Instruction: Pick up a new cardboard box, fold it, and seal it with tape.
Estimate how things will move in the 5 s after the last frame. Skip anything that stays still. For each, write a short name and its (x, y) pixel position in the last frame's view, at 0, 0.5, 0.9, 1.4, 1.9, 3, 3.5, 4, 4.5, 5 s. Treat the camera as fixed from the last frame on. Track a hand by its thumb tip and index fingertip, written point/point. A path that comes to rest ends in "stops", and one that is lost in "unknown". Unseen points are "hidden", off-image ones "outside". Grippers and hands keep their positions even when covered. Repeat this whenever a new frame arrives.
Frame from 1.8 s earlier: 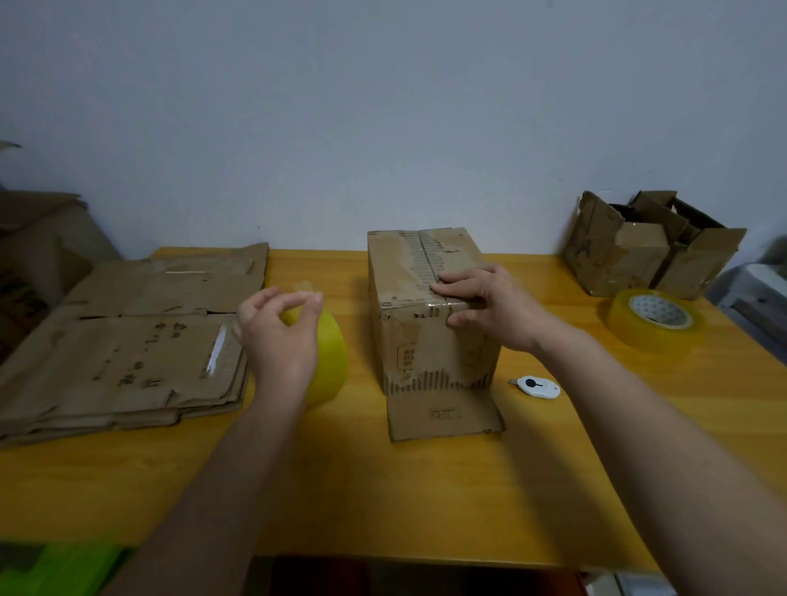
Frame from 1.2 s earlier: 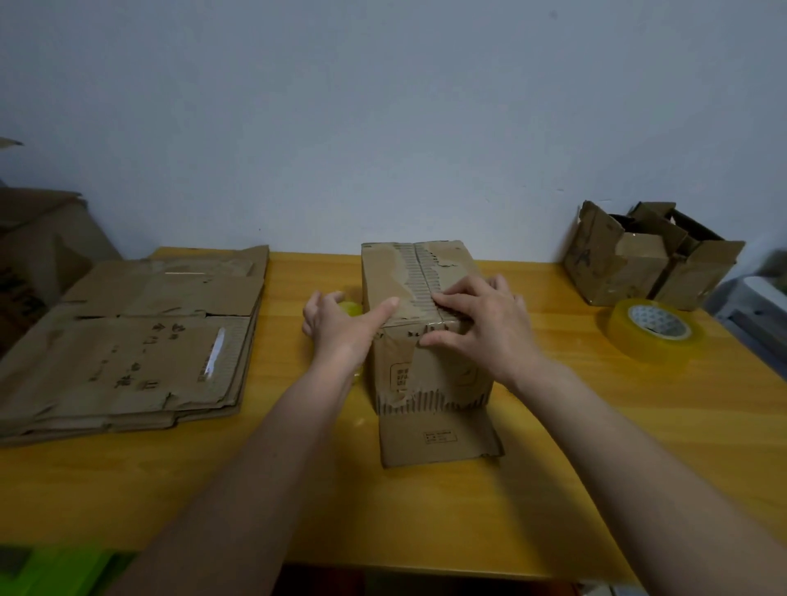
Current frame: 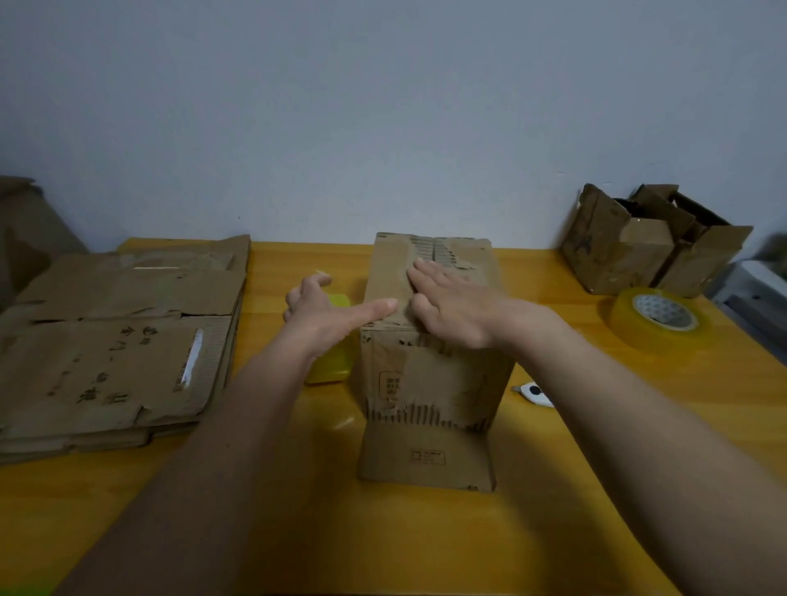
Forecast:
yellow tape roll with green core: (328, 342) (328, 342) (328, 342) (301, 358) (354, 446) (449, 448) (497, 362) (513, 361) (558, 400) (580, 350)
left hand: (392, 297)/(330, 272) (392, 302)/(336, 273) (394, 300)/(335, 276) (325, 334)/(301, 312) (363, 394)/(354, 379) (470, 353)/(456, 370) (465, 291)/(461, 302) (406, 328)/(407, 341) (369, 307)/(371, 332) (351, 276)/(352, 299)
right hand: (411, 294)/(410, 264) (404, 234)/(410, 241) (392, 234)/(404, 239) (402, 340)/(395, 274) (358, 379)/(378, 378) (466, 560)/(493, 375) (534, 398)/(538, 359) (548, 395)/(593, 322) (607, 407)/(582, 339) (618, 344)/(572, 293)

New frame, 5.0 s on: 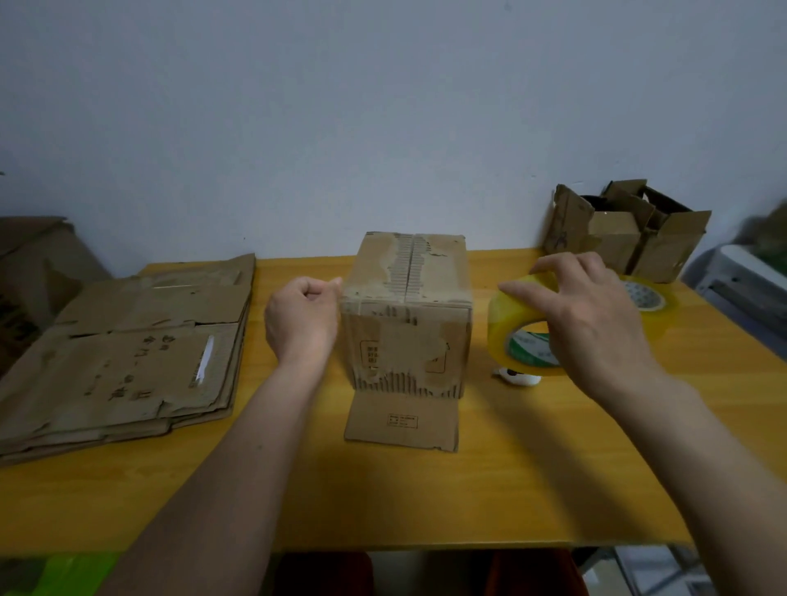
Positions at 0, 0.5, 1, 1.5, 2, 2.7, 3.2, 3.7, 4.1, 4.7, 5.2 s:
brown cardboard box with red print: (408, 322) (408, 322) (394, 319) (380, 308) (426, 310) (442, 309) stops
yellow tape roll with green core: (535, 326) (514, 342) (503, 348) (446, 379) (423, 383) (408, 379) (412, 377) (404, 410) (394, 412) stops
small white box cutter: (519, 376) hidden hidden hidden (512, 374) (437, 277) (415, 290) (408, 291) (409, 313) (400, 335) (473, 392)
left hand: (333, 274)/(335, 294) (332, 291)/(336, 309) (325, 299)/(326, 282) (428, 300)/(366, 294) (420, 316)/(399, 271) (419, 314)/(410, 265) (425, 351)/(378, 339) (413, 363)/(372, 339) (400, 348)/(391, 345) (400, 342)/(396, 345) (399, 344)/(396, 350)
right hand: (564, 317)/(518, 275) (539, 326)/(489, 293) (519, 335)/(472, 300) (421, 352)/(409, 299) (519, 379)/(511, 359) (423, 279)/(419, 284) (404, 288)/(407, 299) (395, 294)/(403, 297) (417, 320)/(408, 307) (431, 349)/(417, 332) (471, 398)/(479, 391)

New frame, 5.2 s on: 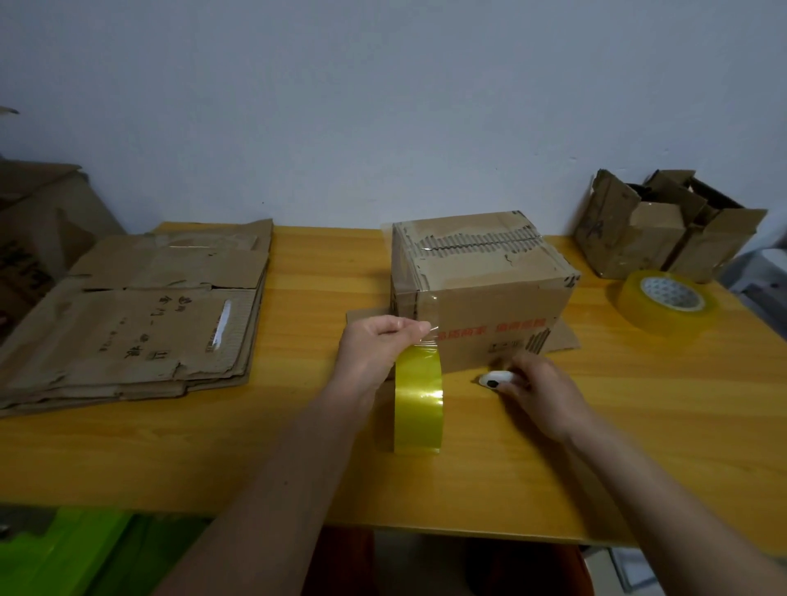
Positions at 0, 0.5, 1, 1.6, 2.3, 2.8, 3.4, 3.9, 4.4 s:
brown cardboard box with red print: (480, 292) (477, 290) (477, 291) (477, 291) (477, 291) (475, 298) (412, 307) (408, 306) (405, 308)
yellow tape roll with green core: (418, 398) (416, 399) (421, 402) (442, 403) (515, 403) (601, 420) stops
left hand: (431, 325)/(428, 332) (428, 334)/(427, 338) (424, 346)/(425, 333) (431, 343)/(434, 317) (505, 340)/(510, 338) (465, 226)/(446, 232) (375, 236)/(394, 270) (376, 285)/(390, 274) (383, 350)/(368, 273)
right hand: (495, 386)/(505, 380) (421, 293)/(409, 265) (423, 328)/(425, 343) (449, 325)/(455, 350) (507, 396)/(522, 366) (528, 358)/(567, 307) (501, 222)/(445, 241) (445, 300)/(444, 255) (395, 301)/(406, 249)

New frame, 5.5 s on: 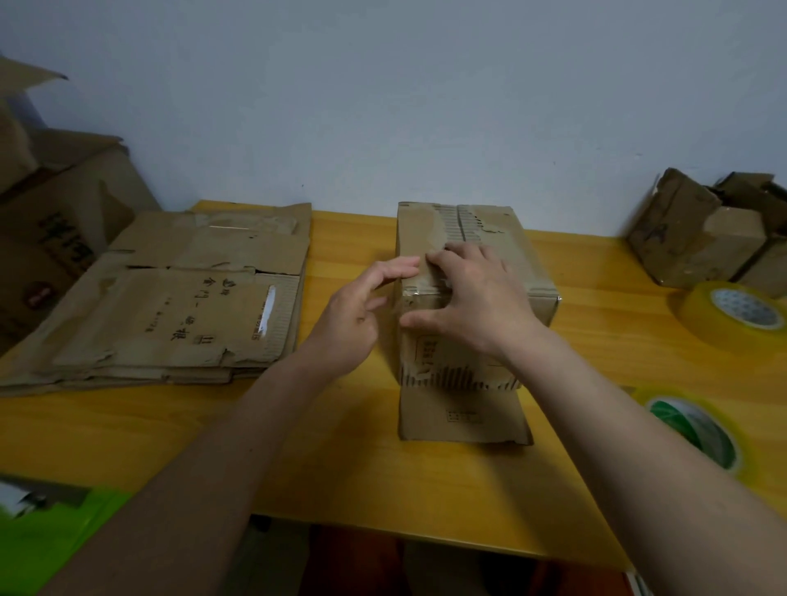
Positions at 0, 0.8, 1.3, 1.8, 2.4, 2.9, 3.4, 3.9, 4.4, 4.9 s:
brown cardboard box with red print: (465, 307) (466, 307) (469, 302) (419, 282) (452, 275) (463, 294) (496, 312) stops
yellow tape roll with green core: (682, 440) (682, 440) (682, 440) (682, 440) (682, 440) (682, 440) (682, 440) (683, 445) (676, 441) (736, 382)
left hand: (365, 322)/(417, 275) (407, 288)/(419, 275) (420, 241)/(425, 274) (506, 256)/(458, 235) (429, 250)/(440, 245) (486, 327)/(489, 271) (484, 300)/(486, 265) (590, 424)/(603, 371) (617, 422)/(627, 425) (627, 350)/(628, 354)
right hand: (394, 310)/(425, 249) (410, 307)/(430, 261) (519, 252)/(503, 260) (507, 288)/(508, 249) (594, 326)/(596, 304) (556, 256)/(566, 242) (576, 281)/(574, 265) (673, 450)/(674, 437) (646, 500)/(660, 461) (711, 401)/(722, 362)

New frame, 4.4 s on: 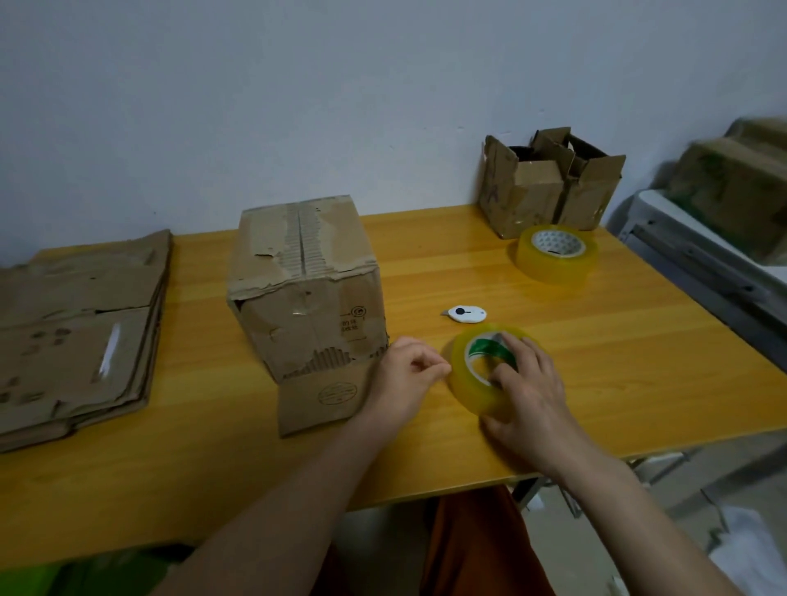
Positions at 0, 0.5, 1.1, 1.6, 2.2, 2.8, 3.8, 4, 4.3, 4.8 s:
brown cardboard box with red print: (310, 297) (310, 297) (310, 297) (310, 297) (310, 297) (310, 289) (312, 271) (331, 266) (338, 262) (359, 265)
yellow tape roll with green core: (494, 369) (484, 308) (426, 301) (436, 270) (420, 246) (422, 254) (342, 333) (346, 354) (341, 347) (305, 356)
small white box cutter: (466, 313) (466, 313) (466, 313) (466, 313) (466, 313) (466, 313) (466, 313) (466, 313) (466, 313) (453, 326)
left hand: (447, 367)/(449, 367) (397, 304)/(399, 306) (269, 337)/(275, 331) (216, 300)/(212, 309) (221, 278)/(220, 296) (222, 289)/(204, 291) (332, 275)/(294, 230) (332, 275)/(309, 228) (337, 269)/(328, 228) (319, 274)/(326, 236)
right hand: (482, 426)/(488, 389) (468, 329)/(484, 294) (451, 296)/(453, 252) (479, 272)/(472, 203) (468, 236)/(449, 178) (456, 252)/(443, 199) (343, 284)/(330, 277) (336, 308)/(335, 302) (336, 320)/(336, 310) (453, 320)/(455, 316)

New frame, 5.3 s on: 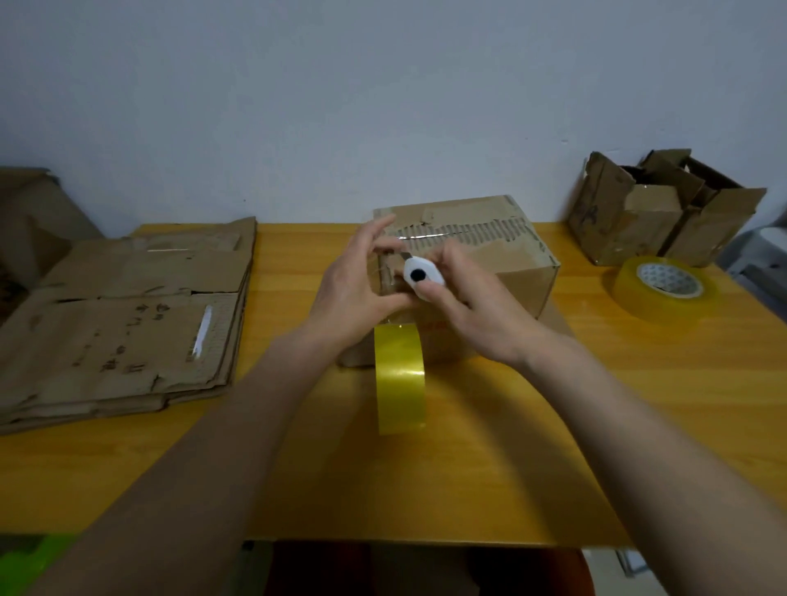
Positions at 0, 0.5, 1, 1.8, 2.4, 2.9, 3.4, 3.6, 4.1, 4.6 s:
yellow tape roll with green core: (400, 376) (404, 373) (408, 384) (403, 387) (401, 388) (400, 399) (417, 400) (421, 403) (431, 399) (431, 404)
small white box cutter: (422, 276) (409, 277) (402, 278) (396, 308) (486, 378) (480, 372) hidden hidden hidden hidden
left hand: (427, 299)/(394, 219) (406, 328)/(396, 318) (396, 328)/(389, 323) (400, 320)/(399, 324) (403, 321)/(395, 326) (396, 337)/(391, 339) (409, 347)/(404, 335) (405, 332)/(369, 288) (422, 345)/(421, 341) (426, 344)/(425, 343)
right hand: (416, 278)/(420, 272) (408, 285)/(416, 276) (405, 286)/(410, 276) (417, 318)/(407, 297) (486, 385)/(491, 370) (393, 280)/(379, 253) (406, 320)/(421, 341) (420, 322)/(439, 343) (441, 320)/(444, 354) (443, 349)/(441, 347)

